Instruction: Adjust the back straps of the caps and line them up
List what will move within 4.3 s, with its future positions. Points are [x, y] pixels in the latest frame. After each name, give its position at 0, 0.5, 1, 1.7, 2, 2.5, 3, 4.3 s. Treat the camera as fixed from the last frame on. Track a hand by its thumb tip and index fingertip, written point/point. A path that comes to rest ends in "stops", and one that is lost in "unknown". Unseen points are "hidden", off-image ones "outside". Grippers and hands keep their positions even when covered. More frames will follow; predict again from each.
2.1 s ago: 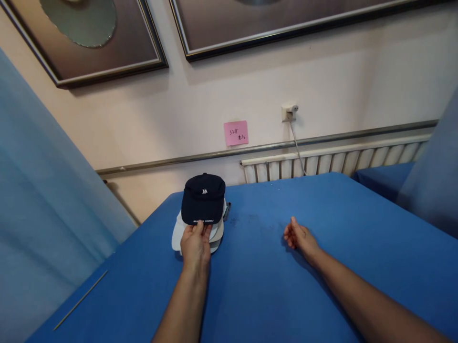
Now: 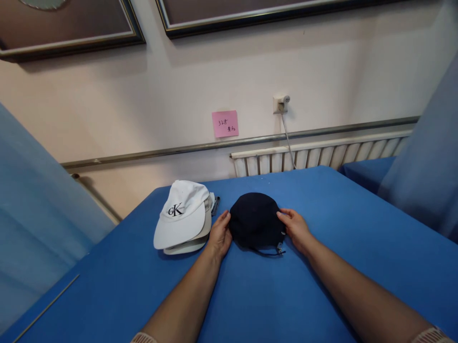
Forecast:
navy baseball cap: [256, 221] [260, 216] [260, 218] [258, 212] [257, 209] stops
left hand: [233, 214]/[231, 209] [241, 217]/[238, 209] [232, 215]/[232, 230] [261, 243]/[263, 232] [257, 240]/[260, 233] [263, 247]/[268, 237] [263, 247]/[270, 242] [262, 239]/[265, 240]
right hand: [277, 212]/[278, 210] [280, 212]/[282, 210] [296, 203]/[293, 218] [275, 218]/[275, 227] [272, 229]/[271, 228] [273, 237]/[268, 230] [274, 235]/[272, 232] [268, 228]/[271, 226]

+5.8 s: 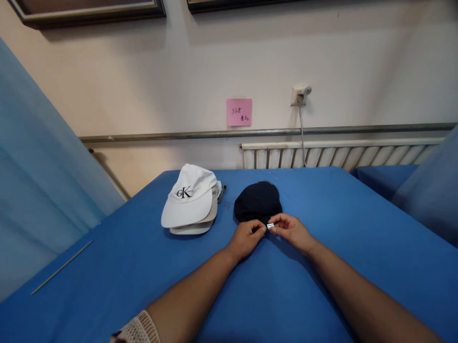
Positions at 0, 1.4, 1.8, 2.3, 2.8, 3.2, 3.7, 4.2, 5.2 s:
left hand: [266, 228]/[266, 235] [265, 228]/[265, 230] [265, 228]/[266, 225] [265, 227]/[265, 224] [265, 228]/[265, 220] [262, 226]/[264, 225] [264, 227]/[263, 225] [261, 227]/[262, 220] [267, 225]/[266, 222]

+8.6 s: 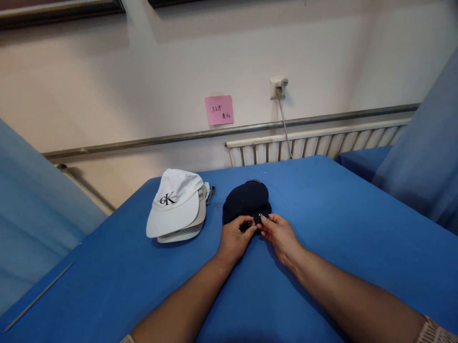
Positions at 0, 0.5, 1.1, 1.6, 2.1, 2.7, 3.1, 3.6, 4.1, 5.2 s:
left hand: [255, 227]/[254, 220] [254, 222]/[253, 220] [253, 223]/[247, 220] [252, 222]/[246, 220] [252, 221]/[246, 222] [246, 220]/[242, 220] [245, 222]/[250, 214] [246, 218]/[248, 224] [246, 218]/[246, 225] [249, 226]/[252, 222]
right hand: [260, 216]/[264, 220] [261, 215]/[268, 215] [253, 225]/[258, 226] [252, 224]/[257, 227] [252, 224]/[258, 227] [265, 212]/[268, 213] [263, 213]/[265, 215] [259, 221]/[255, 218] [258, 231]/[256, 220] [256, 221]/[263, 224]

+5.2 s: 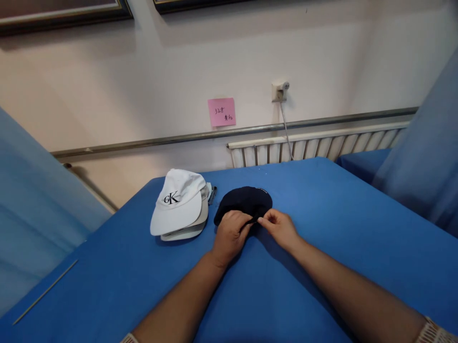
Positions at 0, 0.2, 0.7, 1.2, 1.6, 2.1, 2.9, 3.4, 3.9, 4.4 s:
left hand: [251, 224]/[254, 221] [251, 225]/[257, 222] [257, 230]/[260, 221] [256, 228]/[257, 224] [253, 224]/[254, 219] [254, 224]/[253, 225] [256, 227]/[256, 227] [258, 236]/[259, 229] [257, 231]/[256, 227] [254, 233]/[256, 228]
right hand: [258, 220]/[264, 223] [258, 220]/[260, 223] [265, 217]/[266, 218] [260, 217]/[264, 222] [262, 221]/[266, 222] [263, 221]/[264, 220] [265, 222]/[265, 221] [265, 226]/[266, 224] stops

